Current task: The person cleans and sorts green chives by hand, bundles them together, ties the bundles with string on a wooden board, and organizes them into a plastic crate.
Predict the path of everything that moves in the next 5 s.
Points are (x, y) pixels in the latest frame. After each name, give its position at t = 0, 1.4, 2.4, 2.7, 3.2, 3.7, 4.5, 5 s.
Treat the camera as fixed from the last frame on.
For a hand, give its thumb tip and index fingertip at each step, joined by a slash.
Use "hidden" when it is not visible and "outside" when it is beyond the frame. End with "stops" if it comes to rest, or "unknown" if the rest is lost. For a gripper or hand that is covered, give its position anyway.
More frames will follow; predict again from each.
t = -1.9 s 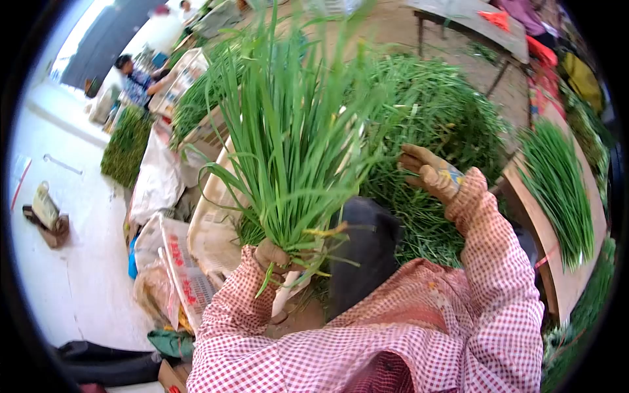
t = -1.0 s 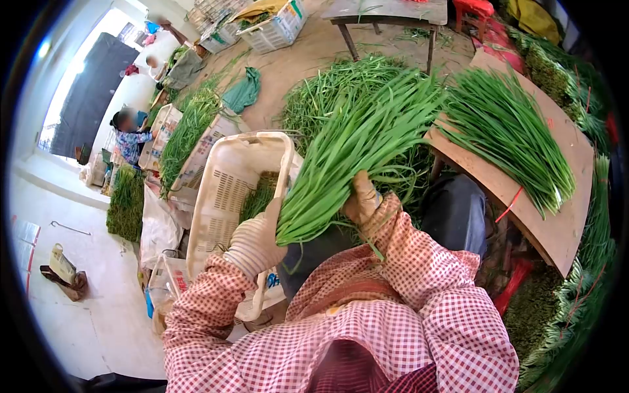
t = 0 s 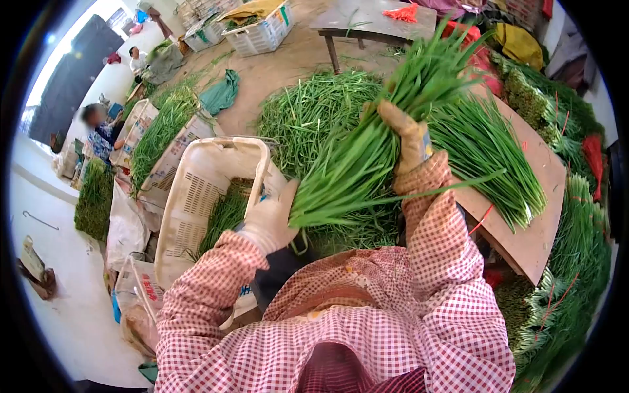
bunch of green chives: (374, 147) (303, 245) (299, 211) (306, 245) (300, 251) (302, 251) (311, 250) (312, 248)
handful of loose chive scraps: hidden (369, 154) (336, 239) (348, 264) (342, 169) (314, 197) (351, 173) (336, 164)
left hand: (298, 222)/(290, 179) (292, 289)/(296, 258) (276, 247)/(264, 207) (301, 300)/(313, 270) (307, 295)/(302, 271) (314, 289)/(299, 264) stops
right hand: (384, 107)/(371, 99) (355, 144)/(344, 150) (315, 229)/(316, 183) (339, 225)/(314, 205) (348, 158)/(344, 157) (304, 225)/(303, 200) (335, 192)/(338, 189) (333, 186)/(335, 181)

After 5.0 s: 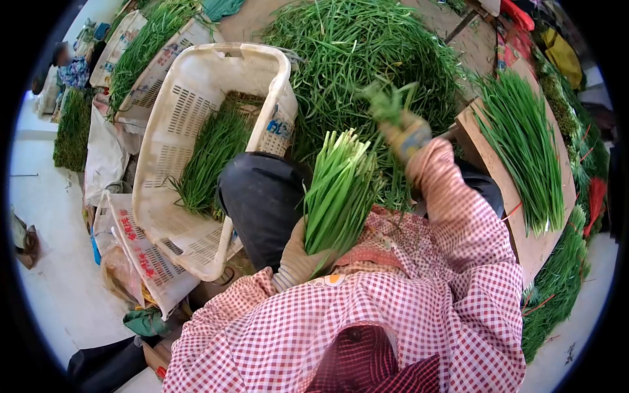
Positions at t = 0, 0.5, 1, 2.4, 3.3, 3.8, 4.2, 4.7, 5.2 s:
bunch of green chives: (337, 199) (344, 203) (348, 202) (365, 215) (334, 206) (335, 210) (333, 210) (335, 207) (343, 210)
handful of loose chive scraps: (388, 103) (378, 135) (421, 83) (363, 124) (462, 102) (475, 104) (371, 129) (362, 134) (389, 81)
left hand: (336, 250)/(313, 213) (344, 250)/(319, 211) (344, 251)/(322, 212) (347, 263)/(335, 214) (318, 262)/(321, 231) (320, 266)/(326, 233) (322, 261)/(318, 228) (323, 257)/(314, 222) (330, 262)/(327, 233)
right hand: (379, 129)/(380, 122) (375, 154)/(363, 144) (415, 108)/(408, 96) (395, 126)/(384, 121) (463, 105)/(446, 93) (499, 85)/(491, 86) (369, 156)/(353, 148) (370, 156)/(354, 154) (390, 94)/(389, 91)

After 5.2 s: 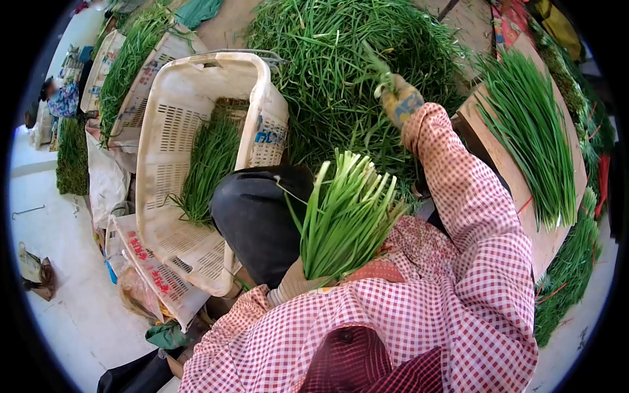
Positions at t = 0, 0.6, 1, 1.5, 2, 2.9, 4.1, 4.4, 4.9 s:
bunch of green chives: (341, 221) (348, 217) (357, 215) (344, 216) (323, 217) (326, 222) (331, 216) stops
handful of loose chive scraps: (378, 74) (327, 111) hidden hidden hidden hidden hidden hidden hidden
left hand: (331, 277)/(327, 245) (328, 269)/(335, 240) (339, 271)/(335, 227) (324, 268)/(331, 244) (316, 271)/(317, 243) (315, 271)/(321, 244) (313, 269)/(321, 246) (314, 271)/(320, 248) (316, 274)/(320, 247)
right hand: (381, 89)/(380, 84) (329, 128)/(328, 138) (348, 134)/(357, 108) (362, 61)/(351, 70) (357, 198)/(363, 184) (438, 46)/(432, 45) (370, 189)/(352, 151) (386, 115)/(386, 108) (362, 106)/(357, 102)

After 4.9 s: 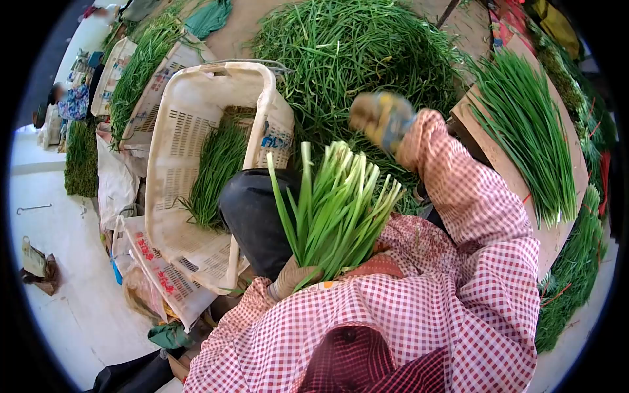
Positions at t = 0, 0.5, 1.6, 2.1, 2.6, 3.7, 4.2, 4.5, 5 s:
bunch of green chives: (332, 216) (326, 210) (375, 227) (391, 116) (350, 140) (604, 255) (582, 194) (490, 134) (392, 77)
left hand: (317, 270)/(322, 245) (316, 280)/(317, 238) (379, 221)/(371, 194) (219, 212)/(195, 184) (299, 155)/(379, 145) (554, 282)/(578, 245) (577, 219)/(579, 206) (505, 154)/(516, 137) (428, 87)/(435, 78)
right hand: (360, 110)/(356, 107) (397, 191)/(348, 137) (382, 183)/(387, 150) (442, 33)/(448, 14) (368, 182)/(386, 211) (576, 262)/(580, 241) (597, 211)/(583, 171) (491, 133)/(497, 108) (449, 180)/(459, 161)

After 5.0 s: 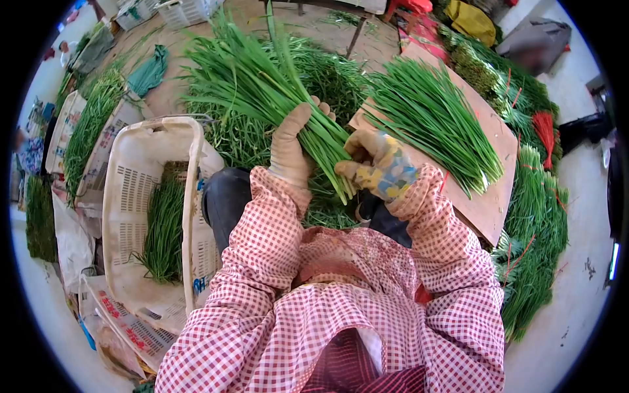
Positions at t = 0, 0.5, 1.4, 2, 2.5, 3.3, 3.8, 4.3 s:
bunch of green chives: (278, 106) (242, 114) (202, 120) (227, 121) (220, 127) (276, 84) (288, 103) (285, 120)
left hand: (304, 106)/(314, 98) (257, 107)/(269, 98) (210, 105)/(221, 101) (237, 109)/(247, 103) (220, 116)/(223, 97) (295, 121)/(311, 109) (307, 140)/(312, 129) (336, 181)/(327, 162)
right hand: (340, 172)/(347, 157) (318, 188)/(321, 176) (329, 239)/(329, 230) (316, 203)/(319, 197) (322, 192)/(327, 186) (328, 160)/(340, 111) (321, 159)/(325, 135) (316, 164)/(319, 145)

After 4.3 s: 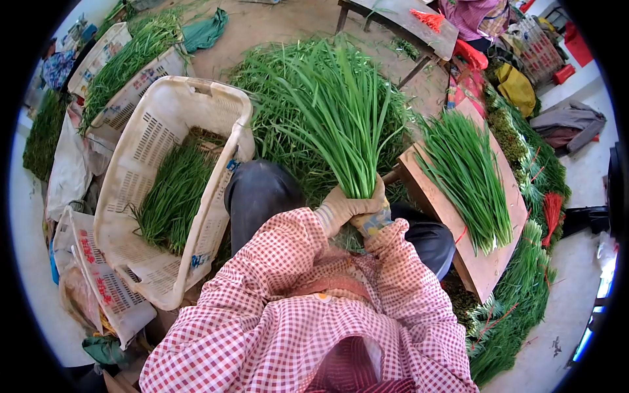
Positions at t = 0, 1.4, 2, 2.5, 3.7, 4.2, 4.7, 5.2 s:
bunch of green chives: (346, 133) (334, 118) (337, 117) (345, 120) (322, 131) (328, 145) (402, 161) (488, 177)
left hand: (380, 207)/(373, 186) (349, 202)/(351, 190) (347, 199)/(351, 186) (356, 208)/(354, 187) (347, 183)/(354, 169) (371, 240)/(387, 222) (412, 184)/(414, 161) (482, 142)/(480, 144)
right hand: (360, 184)/(365, 166) (372, 223)/(373, 210) (392, 133)/(388, 142) (403, 133)/(401, 135) (354, 191)/(366, 179) (355, 209)/(371, 185) (408, 251)/(439, 208) (513, 214)/(504, 219)

